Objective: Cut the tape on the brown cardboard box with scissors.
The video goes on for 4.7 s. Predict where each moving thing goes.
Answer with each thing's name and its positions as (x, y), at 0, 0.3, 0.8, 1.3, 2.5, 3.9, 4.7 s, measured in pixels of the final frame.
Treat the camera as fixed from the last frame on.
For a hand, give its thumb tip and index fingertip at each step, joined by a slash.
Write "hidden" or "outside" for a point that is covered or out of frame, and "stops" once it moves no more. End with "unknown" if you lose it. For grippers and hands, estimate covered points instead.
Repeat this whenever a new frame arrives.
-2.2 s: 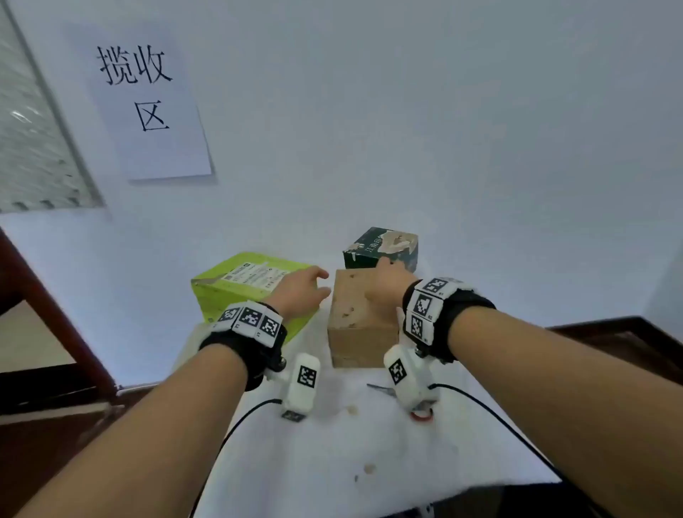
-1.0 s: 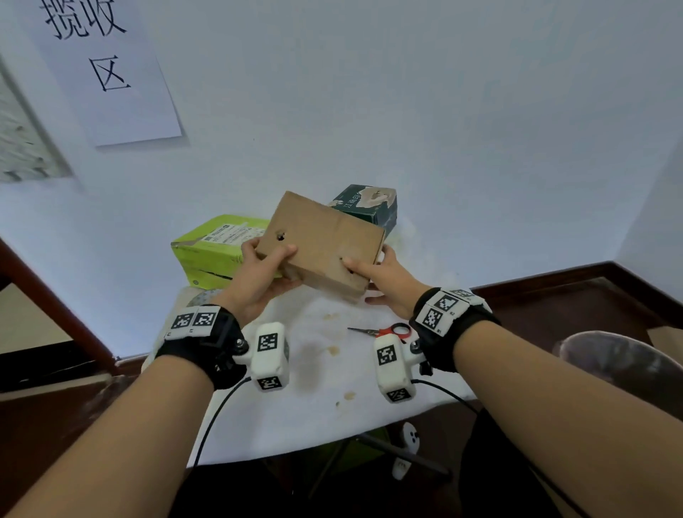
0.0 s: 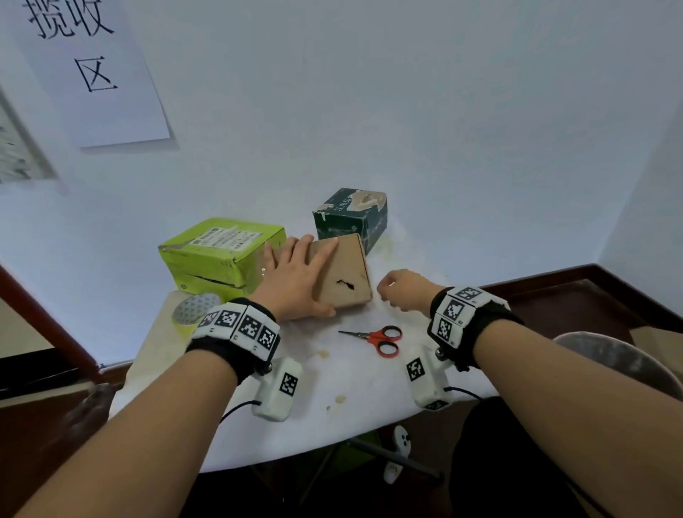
brown cardboard box: (326, 273) (329, 274) (330, 271) (336, 276) (336, 275) (332, 273) (327, 247)
red-handled scissors: (375, 339) (373, 336) (407, 268) (388, 253) (377, 261) (378, 276) (375, 216)
left hand: (336, 311)/(334, 236) (335, 313)/(334, 236) (337, 301)/(333, 232) (347, 304)/(336, 243) (347, 304)/(335, 242) (346, 300)/(336, 241) (341, 253)/(296, 196)
right hand: (378, 288)/(379, 290) (383, 344)/(395, 330) (420, 263)/(419, 251) (385, 230)/(384, 229) (369, 242)/(368, 245) (389, 261)/(385, 266) (370, 220)/(364, 225)

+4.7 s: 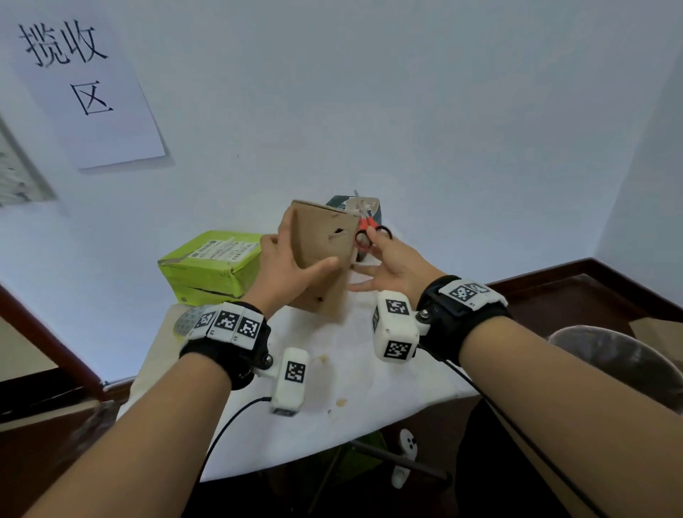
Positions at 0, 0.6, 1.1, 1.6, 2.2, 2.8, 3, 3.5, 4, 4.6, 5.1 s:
brown cardboard box: (322, 254) (337, 268) (329, 281) (329, 292) (328, 292) (330, 285) (330, 284) (333, 283) (334, 281) (326, 280) (332, 287)
red-handled scissors: (367, 222) (350, 225) (346, 236) (341, 248) (338, 254) (334, 271) (334, 271) (334, 272) (337, 270) (351, 252) (351, 260)
left hand: (336, 259)/(290, 206) (326, 267)/(299, 241) (313, 280)/(284, 252) (319, 299)/(300, 268) (318, 294)/(299, 267) (318, 297)/(298, 269) (317, 294)/(298, 267) (317, 293)/(297, 267) (316, 292)/(296, 266) (314, 289)/(294, 268) (320, 293)/(297, 269)
right hand: (362, 227)/(357, 231) (348, 225)/(346, 228) (349, 242)/(349, 239) (340, 241)/(343, 242) (331, 250)/(336, 251) (333, 262)/(334, 263) (332, 260)/(331, 262) (335, 262)/(331, 264) (339, 259)/(338, 261) (354, 244)/(350, 245) (349, 243)/(356, 250)

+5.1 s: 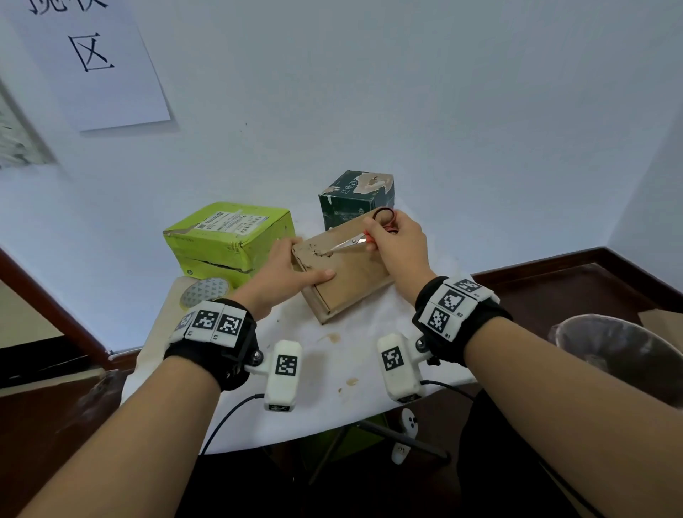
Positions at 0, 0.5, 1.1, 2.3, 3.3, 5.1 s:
brown cardboard box: (345, 265) (347, 271) (346, 273) (356, 268) (357, 269) (352, 280)
red-handled scissors: (367, 236) (369, 231) (361, 236) (368, 250) (369, 251) (420, 268)
left hand: (333, 270)/(308, 245) (330, 247)/(323, 242) (328, 246)/(323, 242) (319, 241)/(324, 243) (320, 244)/(324, 233) (321, 260)/(320, 264)
right hand: (366, 219)/(374, 226) (366, 219)/(372, 225) (351, 223)/(357, 220) (373, 233)/(377, 242) (373, 232)/(371, 241) (418, 269)/(413, 264)

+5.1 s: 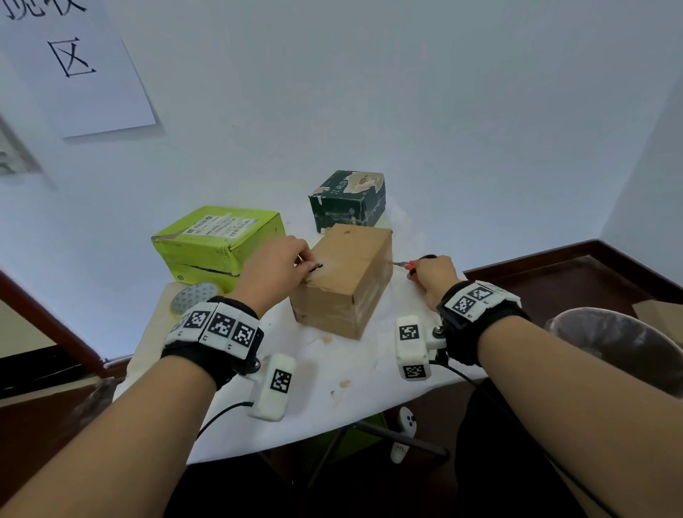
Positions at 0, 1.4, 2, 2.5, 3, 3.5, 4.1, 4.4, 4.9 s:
brown cardboard box: (344, 280) (337, 287) (338, 287) (338, 289) (338, 287) (339, 283) (339, 281) (341, 280) (324, 273)
left hand: (311, 261)/(311, 265) (310, 264)/(311, 270) (309, 265)/(310, 271) (311, 274)/(314, 273) (310, 272)/(316, 268) (304, 271)/(314, 274) (322, 280)/(306, 276) (324, 276)/(305, 274) (305, 266)/(296, 285)
right hand: (410, 267)/(405, 263) (311, 276)/(314, 278) (315, 267)/(323, 270) (322, 265)/(330, 271) (334, 254)/(321, 261) (362, 251)/(374, 222) (341, 257)/(366, 242) (343, 257)/(367, 241) (333, 246)/(341, 226)

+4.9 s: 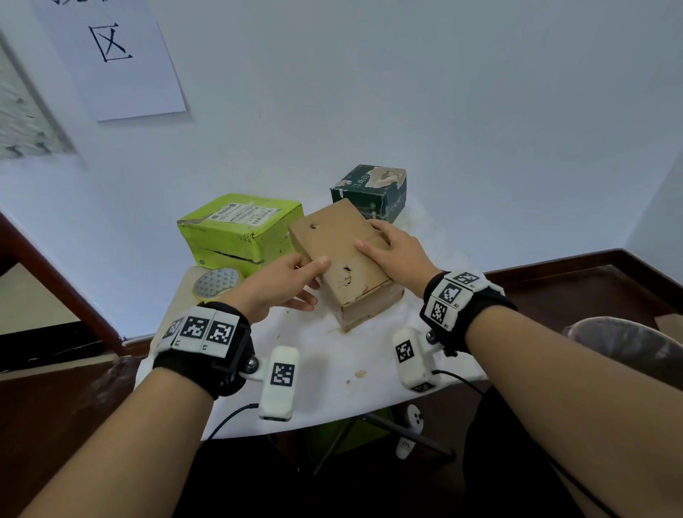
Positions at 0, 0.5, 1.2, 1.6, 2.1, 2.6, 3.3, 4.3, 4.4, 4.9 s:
brown cardboard box: (346, 265) (352, 272) (355, 275) (350, 277) stops
red-handled scissors: hidden hidden (431, 277) (420, 222) (398, 240) (394, 233) (393, 261) (389, 275) stops
left hand: (328, 256)/(318, 276) (332, 264)/(324, 242) (346, 273)/(329, 258) (361, 278)/(329, 266) (369, 276)/(336, 246) (366, 273)/(333, 247) (366, 274)/(333, 251) (370, 272)/(329, 261) (366, 273)/(328, 261) (363, 273)/(328, 258)
right hand: (356, 239)/(364, 220) (393, 227)/(387, 229) (430, 285)/(436, 282) (423, 217)/(429, 211) (398, 215)/(392, 215) (383, 222)/(384, 209) (394, 253)/(398, 244) (383, 256)/(389, 259) stops

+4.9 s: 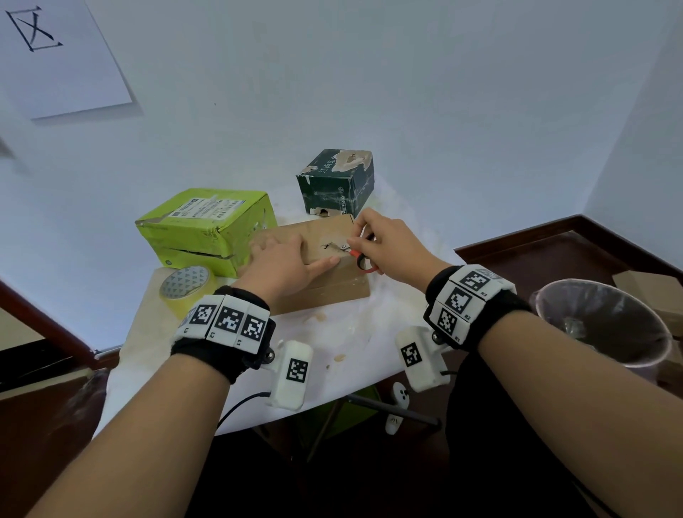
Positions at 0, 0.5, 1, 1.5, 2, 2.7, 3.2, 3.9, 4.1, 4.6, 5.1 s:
brown cardboard box: (317, 264) (316, 265) (316, 265) (316, 264) (315, 263) (315, 264) (320, 262) (325, 248) stops
red-handled scissors: (356, 253) (357, 255) (360, 253) (363, 252) (364, 252) (396, 235) (396, 224) (391, 219) (390, 223) (383, 229) (389, 224)
left hand: (334, 258)/(298, 247) (336, 259)/(298, 247) (335, 259)/(299, 251) (332, 259)/(299, 247) (333, 260)/(299, 246) (330, 258)/(298, 242) (336, 234)/(314, 217) (358, 265)/(307, 203) stops
right hand: (350, 236)/(356, 238) (353, 237)/(351, 246) (356, 237)/(353, 246) (360, 235)/(359, 238) (358, 234)/(357, 241) (401, 217)/(398, 230) (392, 212)/(396, 216) (392, 206)/(396, 208) (386, 210)/(393, 208) (377, 217)/(385, 215) (384, 211)/(391, 209)

